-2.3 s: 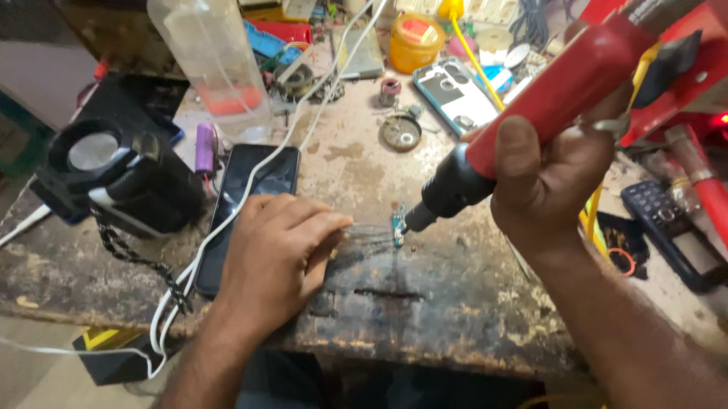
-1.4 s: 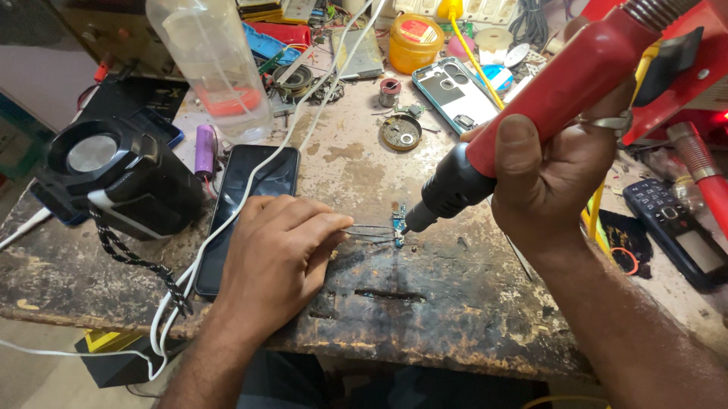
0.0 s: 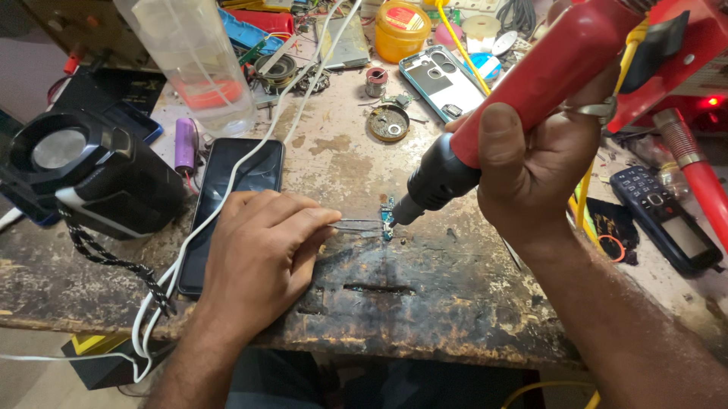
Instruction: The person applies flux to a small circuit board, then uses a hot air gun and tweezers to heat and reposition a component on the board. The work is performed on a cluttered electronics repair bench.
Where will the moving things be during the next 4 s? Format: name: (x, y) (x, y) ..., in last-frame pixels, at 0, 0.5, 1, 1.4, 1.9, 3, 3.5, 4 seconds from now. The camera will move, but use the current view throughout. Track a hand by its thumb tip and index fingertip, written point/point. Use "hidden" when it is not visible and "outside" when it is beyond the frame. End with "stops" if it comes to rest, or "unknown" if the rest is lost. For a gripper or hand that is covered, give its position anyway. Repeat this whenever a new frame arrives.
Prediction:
right hand: (497, 117)/(559, 49) (495, 119)/(562, 45) (492, 119)/(554, 48) (492, 119)/(562, 45) (489, 119)/(549, 49) (490, 126)/(522, 71) (489, 120)/(538, 54) (491, 114)/(552, 43)

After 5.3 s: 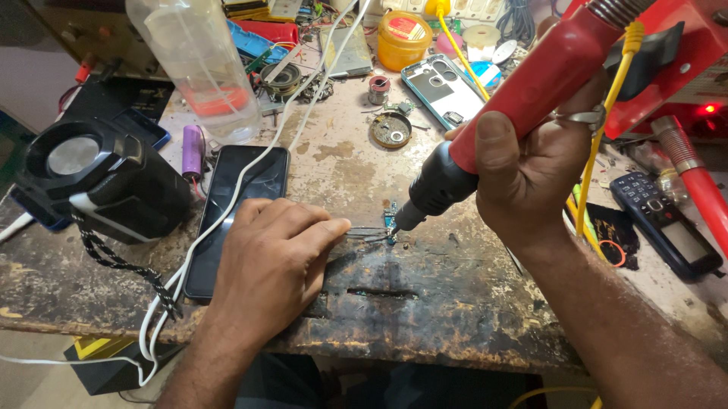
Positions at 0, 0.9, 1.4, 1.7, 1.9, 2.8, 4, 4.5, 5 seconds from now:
right hand: (491, 126)/(545, 64) (492, 126)/(545, 62) (493, 124)/(536, 75) (494, 132)/(535, 77) (493, 131)/(526, 88) (492, 133)/(536, 76) (490, 126)/(535, 75) (493, 128)/(537, 73) (491, 127)/(528, 80)

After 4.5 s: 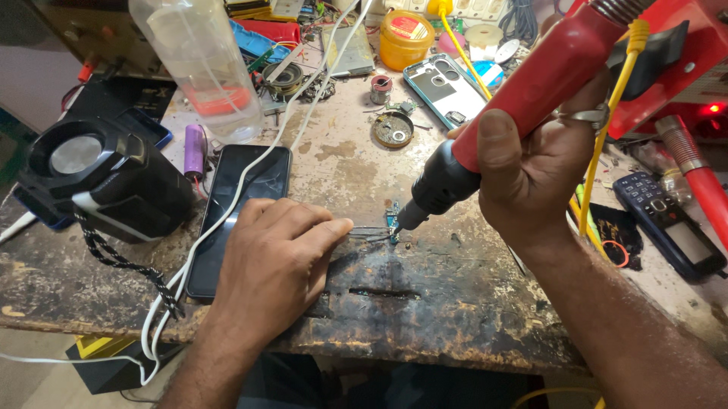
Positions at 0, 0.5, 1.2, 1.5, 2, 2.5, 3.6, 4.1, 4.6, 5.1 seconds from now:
right hand: (496, 128)/(540, 73) (494, 127)/(531, 79) (494, 122)/(551, 63) (494, 125)/(544, 70) (494, 125)/(547, 67) (496, 128)/(545, 64) (493, 124)/(526, 79) (495, 127)/(555, 63) (495, 126)/(548, 66) (493, 122)/(552, 52)

